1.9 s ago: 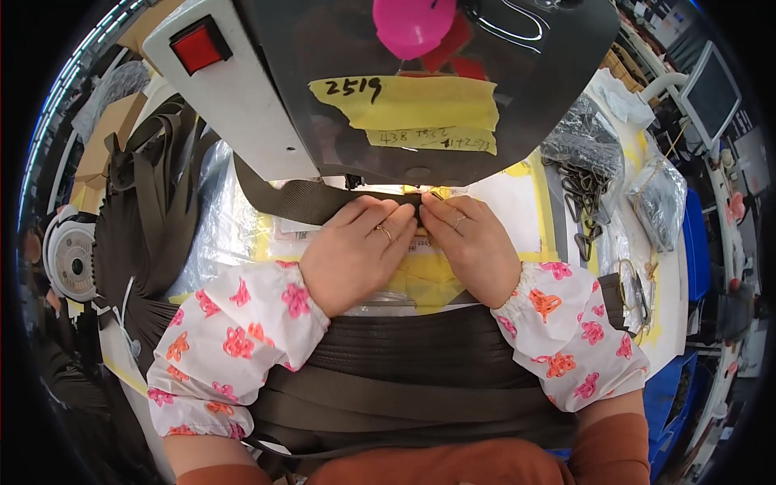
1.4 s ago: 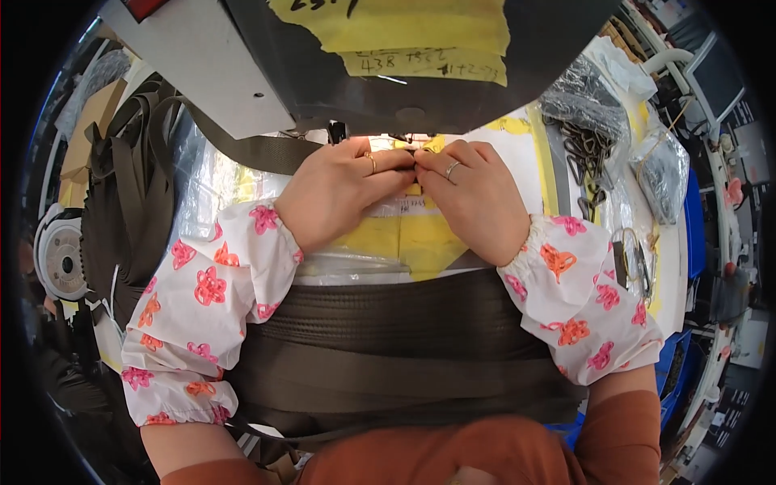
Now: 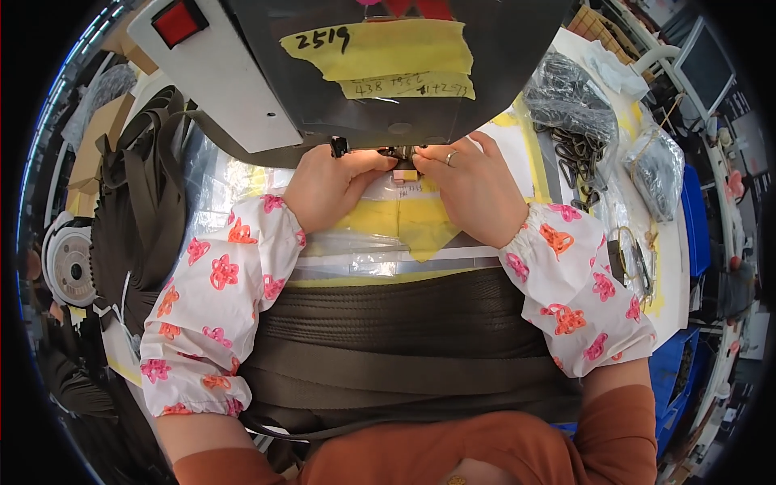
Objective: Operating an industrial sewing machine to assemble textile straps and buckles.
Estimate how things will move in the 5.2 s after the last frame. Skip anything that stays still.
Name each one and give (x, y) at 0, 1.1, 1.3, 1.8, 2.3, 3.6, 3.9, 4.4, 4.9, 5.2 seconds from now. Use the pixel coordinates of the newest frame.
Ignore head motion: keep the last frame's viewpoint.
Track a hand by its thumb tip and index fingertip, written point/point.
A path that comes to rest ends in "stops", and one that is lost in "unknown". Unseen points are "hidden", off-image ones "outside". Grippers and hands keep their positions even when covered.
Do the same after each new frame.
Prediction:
dark olive webbing strap: (257, 158) (247, 163) (252, 161) (245, 157) (228, 145) (189, 111) hidden hidden hidden hidden
dark olive webbing strap: hidden hidden hidden hidden hidden hidden (375, 307) (304, 252) (245, 195) (240, 191)
left hand: (377, 172)/(387, 161) (380, 206)/(386, 196) (381, 206)/(386, 196) (381, 184)/(387, 176) (382, 165)/(390, 153) (269, 123)/(272, 108) (324, 298)/(330, 286) (227, 219)/(212, 233) (397, 270)/(404, 244) (399, 265)/(387, 259)
right hand: (444, 179)/(425, 162) (444, 203)/(423, 183) (445, 203)/(424, 182) (440, 188)/(423, 173) (443, 171)/(426, 159) (323, 214)/(310, 188) (426, 316)/(434, 295) (427, 294)/(441, 275) (423, 270)/(433, 261) (561, 194)/(565, 190)

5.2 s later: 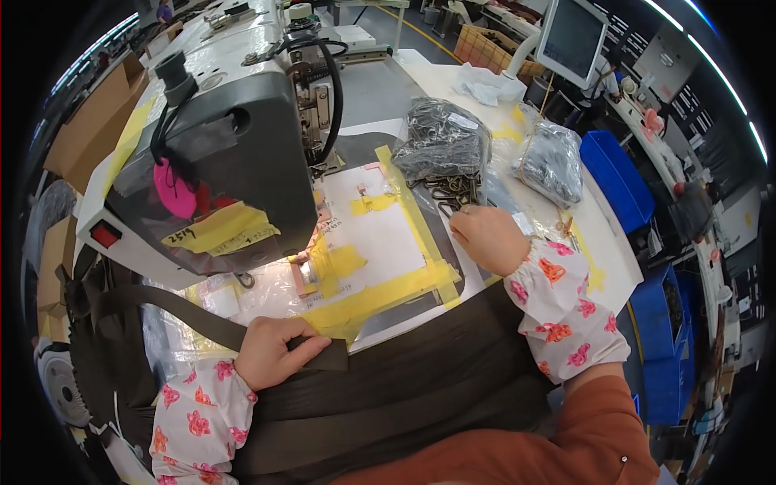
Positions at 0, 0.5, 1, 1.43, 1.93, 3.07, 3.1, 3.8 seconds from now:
dark olive webbing strap: (188, 312) (171, 310) (165, 314) (176, 313) (188, 310) (182, 308) (182, 310) (184, 315)
metal snap hook: (453, 212) (477, 249) (369, 302) (307, 316) hidden (325, 320) (326, 321) (344, 324)
left hand: (325, 342)/(316, 340) (343, 318)/(332, 316) (306, 296)/(302, 305) (297, 313)/(290, 317) (313, 316)/(309, 304) (313, 305)/(312, 302) (315, 307)/(314, 301) (332, 312)/(325, 321)
right hand: (458, 232)/(461, 227) (479, 238)/(485, 234) (353, 284)/(351, 282) (318, 321)/(299, 295) (314, 315)/(314, 295) (329, 299)/(332, 322) (331, 299)/(333, 322) (338, 298)/(345, 310)

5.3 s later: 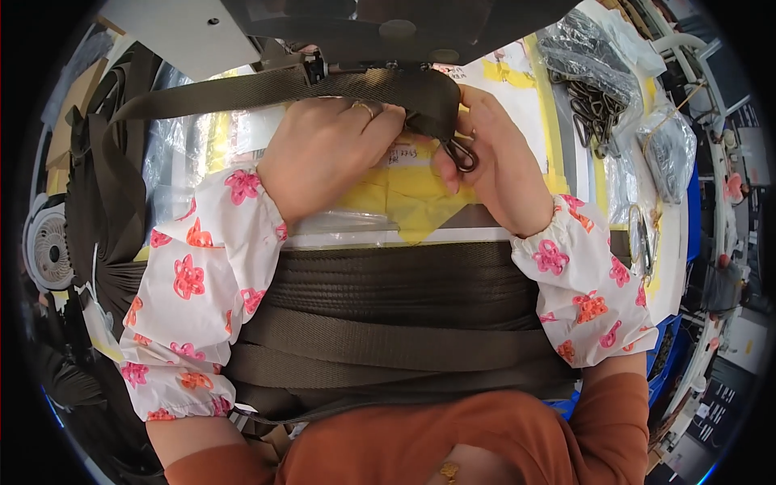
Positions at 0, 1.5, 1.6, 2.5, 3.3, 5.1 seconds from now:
dark olive webbing strap: (218, 95) (243, 84) (238, 90) (190, 91) (197, 89) (182, 96)
left hand: (378, 142)/(392, 118) (368, 153)/(397, 126) (363, 142)/(391, 114) (369, 135)/(394, 125) (369, 124)/(380, 115) (355, 135)/(359, 129)
right hand: (462, 109)/(433, 114) (434, 143)/(418, 117) (434, 143)/(417, 116) (436, 147)/(424, 124) (441, 139)/(424, 119) (435, 145)/(411, 125)

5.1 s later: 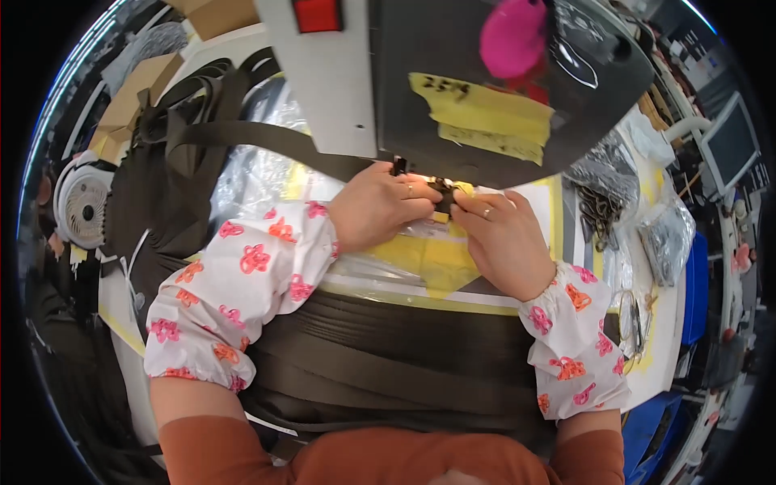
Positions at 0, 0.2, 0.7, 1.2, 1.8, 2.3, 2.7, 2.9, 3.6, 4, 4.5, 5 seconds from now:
dark olive webbing strap: (285, 141) (285, 131) (293, 121) (344, 143) (321, 131) (334, 80) (322, 79) (313, 89) stops
dark olive webbing strap: hidden hidden hidden hidden hidden hidden (366, 288) (366, 287) (383, 219) (288, 215) (270, 216) (272, 212)
left hand: (413, 214)/(417, 210) (423, 207)/(432, 204) (439, 189)/(441, 188) (304, 136)/(306, 126) (250, 65)/(248, 59) (383, 157)/(397, 132) (375, 150)/(383, 124) (376, 189)/(371, 170) (312, 183)/(288, 193) (458, 305)/(472, 244) (443, 274)/(432, 266) (436, 267)/(415, 261)
right hand: (473, 233)/(458, 215) (483, 224)/(467, 205) (492, 209)/(478, 196) (484, 212)/(477, 199) (371, 225)/(367, 213) (389, 278)/(369, 250) (449, 316)/(454, 301) (448, 309)/(453, 299) (477, 283)/(493, 278) (440, 263)/(439, 269) (463, 276)/(466, 287) (586, 190)/(582, 178)

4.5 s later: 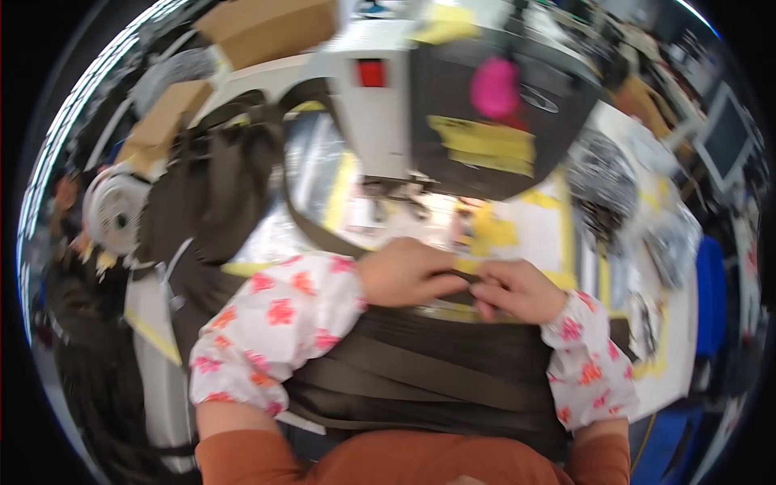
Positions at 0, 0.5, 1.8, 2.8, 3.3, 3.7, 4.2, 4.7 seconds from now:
dark olive webbing strap: (309, 230) (310, 228) (330, 229) (353, 225) (337, 235) (334, 230) (339, 228) (366, 209)
metal snap hook: hidden hidden (490, 264) (487, 278) (479, 281) (472, 283) (493, 290) (512, 286)
left hand: (459, 283)/(450, 278) (453, 279)/(434, 275) (470, 266)/(459, 266) (474, 251)/(476, 243) (453, 274)/(470, 249) (471, 260)/(460, 266) (476, 267)/(478, 255) (460, 247)/(470, 231)
right hand: (476, 285)/(479, 296) (590, 209)/(586, 198) (498, 279)/(502, 268) (490, 256)/(478, 272) (485, 250)/(469, 270) (482, 257)/(482, 271) (488, 238)/(481, 249) (493, 236)/(474, 252)

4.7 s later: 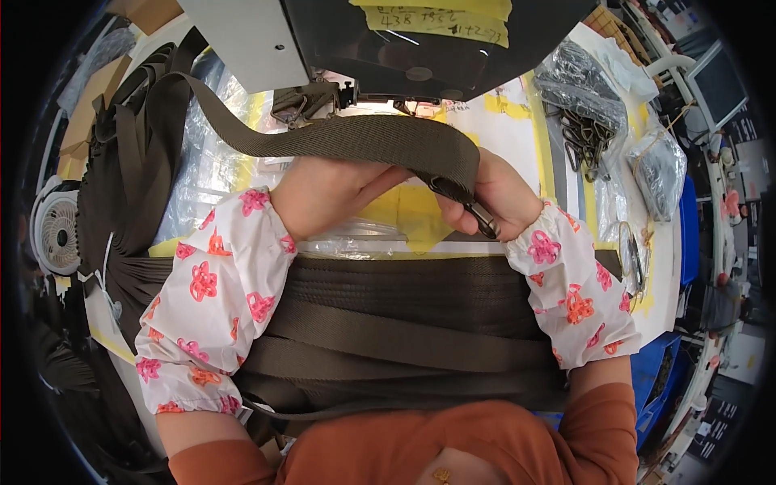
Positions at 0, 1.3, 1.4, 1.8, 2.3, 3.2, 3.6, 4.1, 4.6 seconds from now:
dark olive webbing strap: (273, 144) (277, 147) (271, 145) (260, 138) (239, 138) (268, 128) (268, 116) (269, 101) (230, 107)
metal snap hook: (478, 215) (429, 150) (427, 152) hidden hidden hidden hidden hidden hidden
left hand: (401, 171)/(412, 149) (391, 173)/(398, 150) (391, 173)/(398, 153) (394, 189)/(405, 172) (379, 170)/(405, 153) (404, 154)/(403, 153) (399, 146)/(400, 145) (401, 125)/(403, 123) (378, 139)/(392, 128)
right hand: (446, 152)/(422, 176) (434, 153)/(428, 127) (434, 158)/(427, 133) (435, 171)/(427, 147) (443, 171)/(427, 147) (455, 163)/(439, 141) (465, 157)/(440, 135) (469, 144)/(437, 121) (445, 160)/(426, 129)

